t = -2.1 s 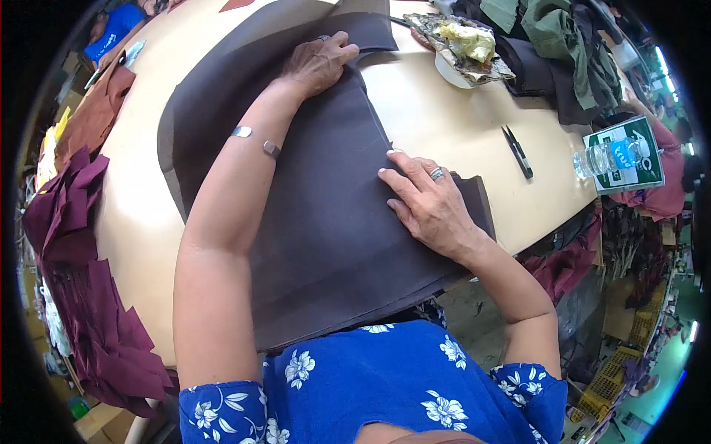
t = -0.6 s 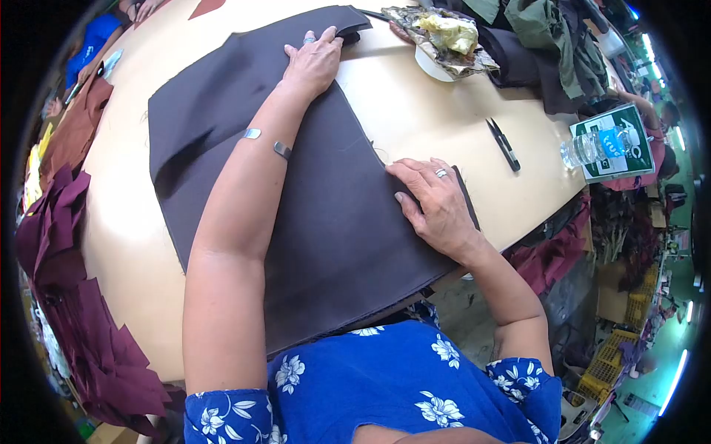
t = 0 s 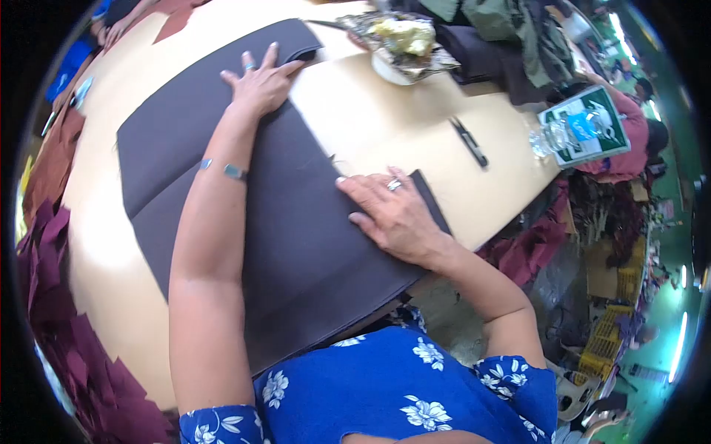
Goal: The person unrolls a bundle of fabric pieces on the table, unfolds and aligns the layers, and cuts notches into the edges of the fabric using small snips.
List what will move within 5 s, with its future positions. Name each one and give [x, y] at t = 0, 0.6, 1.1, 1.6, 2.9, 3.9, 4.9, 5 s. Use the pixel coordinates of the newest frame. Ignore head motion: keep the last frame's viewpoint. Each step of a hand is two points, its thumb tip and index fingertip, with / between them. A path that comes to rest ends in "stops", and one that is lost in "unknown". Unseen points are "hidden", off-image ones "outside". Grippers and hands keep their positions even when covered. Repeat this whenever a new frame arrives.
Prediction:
single dark grey fabric panel: [272, 194] [270, 188] [257, 187] [256, 187] [260, 199] stops
left hand: [291, 73]/[297, 61] [291, 78]/[276, 75] [294, 108]/[280, 84] [293, 109]/[280, 84] [288, 159]/[278, 118] [280, 157]/[273, 117] [291, 175]/[282, 134] [292, 175]/[283, 133]
right hand: [356, 218]/[343, 182] [327, 197]/[315, 178] [315, 191]/[302, 170] [316, 193]/[302, 171] [318, 194]/[303, 169] [317, 181]/[302, 157] [359, 310]/[332, 268] [368, 309]/[343, 288]

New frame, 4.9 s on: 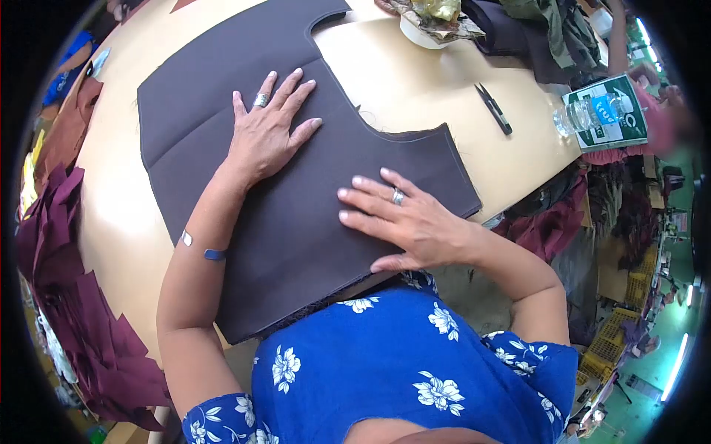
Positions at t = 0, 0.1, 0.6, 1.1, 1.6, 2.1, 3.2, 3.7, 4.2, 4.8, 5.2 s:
single dark grey fabric panel: [294, 166] [294, 166] [284, 161] [279, 166] [264, 160] [272, 141] [262, 129] [272, 164] [258, 171] [260, 176] [249, 200]
left hand: [314, 122]/[307, 83] [314, 122]/[307, 83] [315, 122]/[306, 83] [305, 122]/[305, 91] [356, 268]/[336, 204] [296, 195]/[298, 184] [264, 115]/[247, 89] [247, 263]/[251, 199] [189, 168]/[206, 114] [215, 131]/[205, 118] [228, 116]/[215, 89]
right hand: [375, 261]/[350, 212] [385, 261]/[360, 234] [358, 251]/[363, 244] [361, 213]/[351, 208] [352, 197]/[347, 199] [337, 201]/[326, 183] [366, 138]/[368, 78] [376, 152]/[344, 108] [356, 130]/[348, 65] [345, 171]/[324, 150] [336, 192]/[321, 178]

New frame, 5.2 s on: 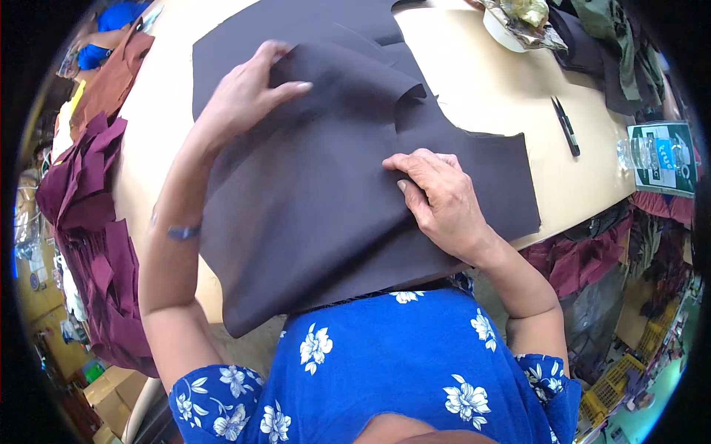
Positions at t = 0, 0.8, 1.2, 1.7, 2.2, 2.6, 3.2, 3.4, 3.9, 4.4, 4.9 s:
single dark grey fabric panel: [306, 172] [303, 167] [301, 166] [301, 164] [304, 169] [296, 180] [292, 207] [298, 207] [315, 188] [309, 215] [305, 222]
black thread snips: [567, 128] [567, 128] [567, 128] [567, 128] [567, 128] [567, 128] [567, 128] [567, 128] [561, 118] [520, 139] [433, 191]
left hand: [296, 83]/[283, 52] [271, 80]/[312, 46] [285, 70]/[311, 41] [274, 80]/[305, 48] [279, 78]/[310, 42] [338, 150]/[354, 135] [377, 230]/[387, 166] [378, 230]/[389, 169] [403, 188]/[414, 151] [409, 176]/[406, 160] [410, 161]/[410, 164]
right hand: [406, 183]/[393, 167] [395, 180]/[381, 160] [398, 179]/[382, 160] [398, 181]/[380, 163] [398, 180]/[381, 164] [394, 186]/[380, 167] [390, 261]/[383, 234] [418, 235]/[420, 205] [559, 124]/[569, 116] [514, 147]/[519, 108] [444, 157]/[419, 185]

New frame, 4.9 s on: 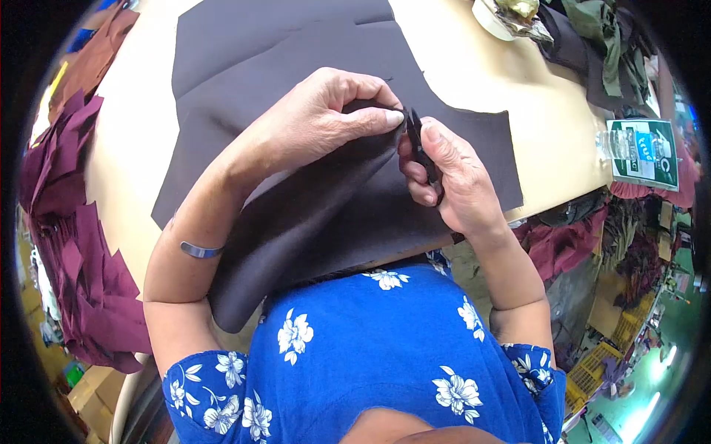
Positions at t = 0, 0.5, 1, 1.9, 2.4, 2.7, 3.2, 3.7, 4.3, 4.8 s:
single dark grey fabric panel: [283, 183] [281, 186] [290, 169] [290, 225] [316, 224] [323, 226] [343, 214] [501, 153] [231, 74] [167, 168]
black thread snips: [421, 151] [426, 145] [471, 118] [389, 108] [403, 112] [414, 120] [429, 101] [428, 59] [401, 35] [375, 38]
left hand: [398, 120]/[396, 126] [397, 123]/[389, 128] [271, 89]/[254, 72] [326, 115]/[319, 68] [357, 139]/[359, 94] [361, 138]/[362, 88] [365, 113]/[359, 80] [316, 88]/[332, 79] [181, 124]/[195, 91] [174, 160]/[170, 113]
right hand: [433, 118]/[405, 147] [434, 121]/[413, 146] [466, 118]/[457, 89] [363, 115]/[363, 126] [373, 106]/[372, 102] [372, 118]/[369, 113] [382, 107]/[380, 109] [371, 90]/[363, 71] [366, 65]/[360, 62] [390, 68]/[380, 56]

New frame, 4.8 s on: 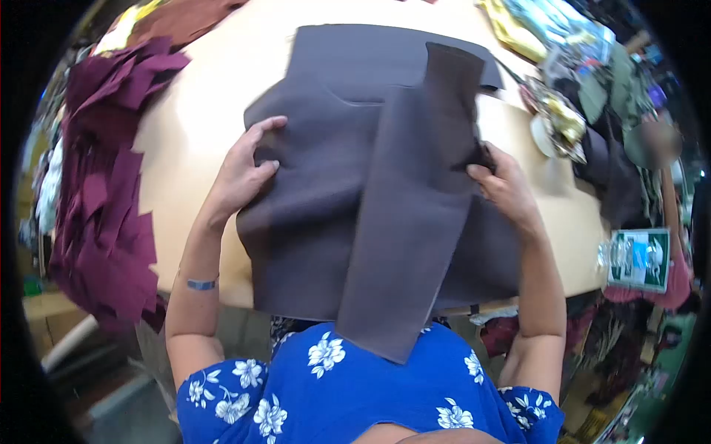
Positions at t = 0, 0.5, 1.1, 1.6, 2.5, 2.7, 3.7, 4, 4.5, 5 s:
single dark grey fabric panel: [361, 194] [212, 204] [211, 223] [279, 172] stops
stack of dark grey fabric panels: [389, 144] [389, 144] [389, 144] [389, 144] [389, 144] [389, 144] [389, 144] [389, 144] [389, 144] [381, 174]
black thread snips: [484, 155] [349, 90] [286, 114] [434, 115] [561, 196] [561, 213] stops
white bowl with leaf-wrapped food: [555, 122] [555, 122] [555, 122] [555, 122] [555, 122] [555, 122] [545, 118] [598, 164] [602, 201] [602, 203]
left hand: [267, 166]/[280, 122] [123, 175]/[134, 143] [113, 179]/[116, 156] [207, 153]/[214, 131] [414, 302]/[437, 276] [422, 212]/[432, 192] [543, 109]/[535, 112] [587, 163]/[585, 164] [600, 210]/[599, 204] [398, 37]/[385, 20]
right hand: [471, 169]/[465, 156] [343, 108]/[339, 100] [293, 121]/[286, 106] [430, 115]/[421, 97] [555, 194]/[566, 189] [545, 166]/[562, 162] [558, 140]/[552, 129] [614, 183]/[610, 175] [609, 228]/[605, 219] [535, 242]/[543, 232]

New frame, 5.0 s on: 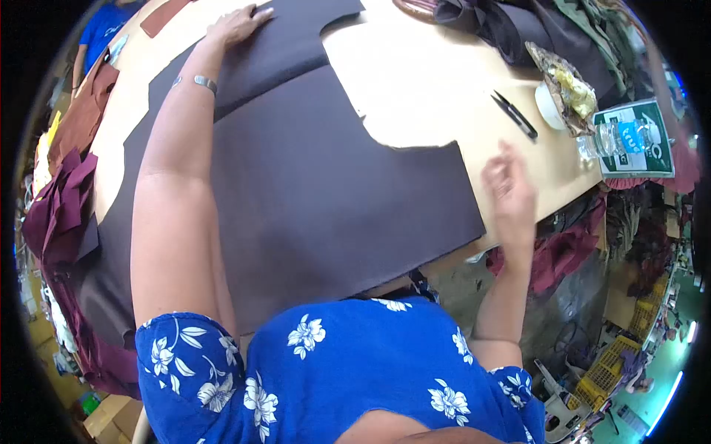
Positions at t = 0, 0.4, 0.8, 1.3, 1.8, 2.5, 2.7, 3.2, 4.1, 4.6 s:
single dark grey fabric panel: [114, 255] [114, 255] [114, 255] [114, 255] [114, 255] [127, 283] [132, 286] [146, 288] [184, 247] [201, 241]
stack of dark grey fabric panels: [306, 155] [302, 159] [301, 155] [309, 146] [345, 130] [324, 149] [323, 154] [329, 150] [330, 141] [350, 132]
left hand: [268, 17]/[252, 8] [278, 20]/[245, 8] [275, 20]/[258, 14] [277, 8]/outside outside [159, 160]/[140, 151] [151, 159]/[146, 158] [169, 142]/[164, 138] [108, 232]/[101, 230] [99, 299]/[88, 287]
right hand: [486, 166]/[497, 150] [439, 202]/[463, 163] [433, 211]/[449, 164] [450, 214]/[460, 163] [493, 192]/[503, 153] [494, 190]/[505, 152] [495, 189]/[510, 150] [496, 186]/[513, 149] [500, 183]/[513, 147] [514, 180]/[525, 148]

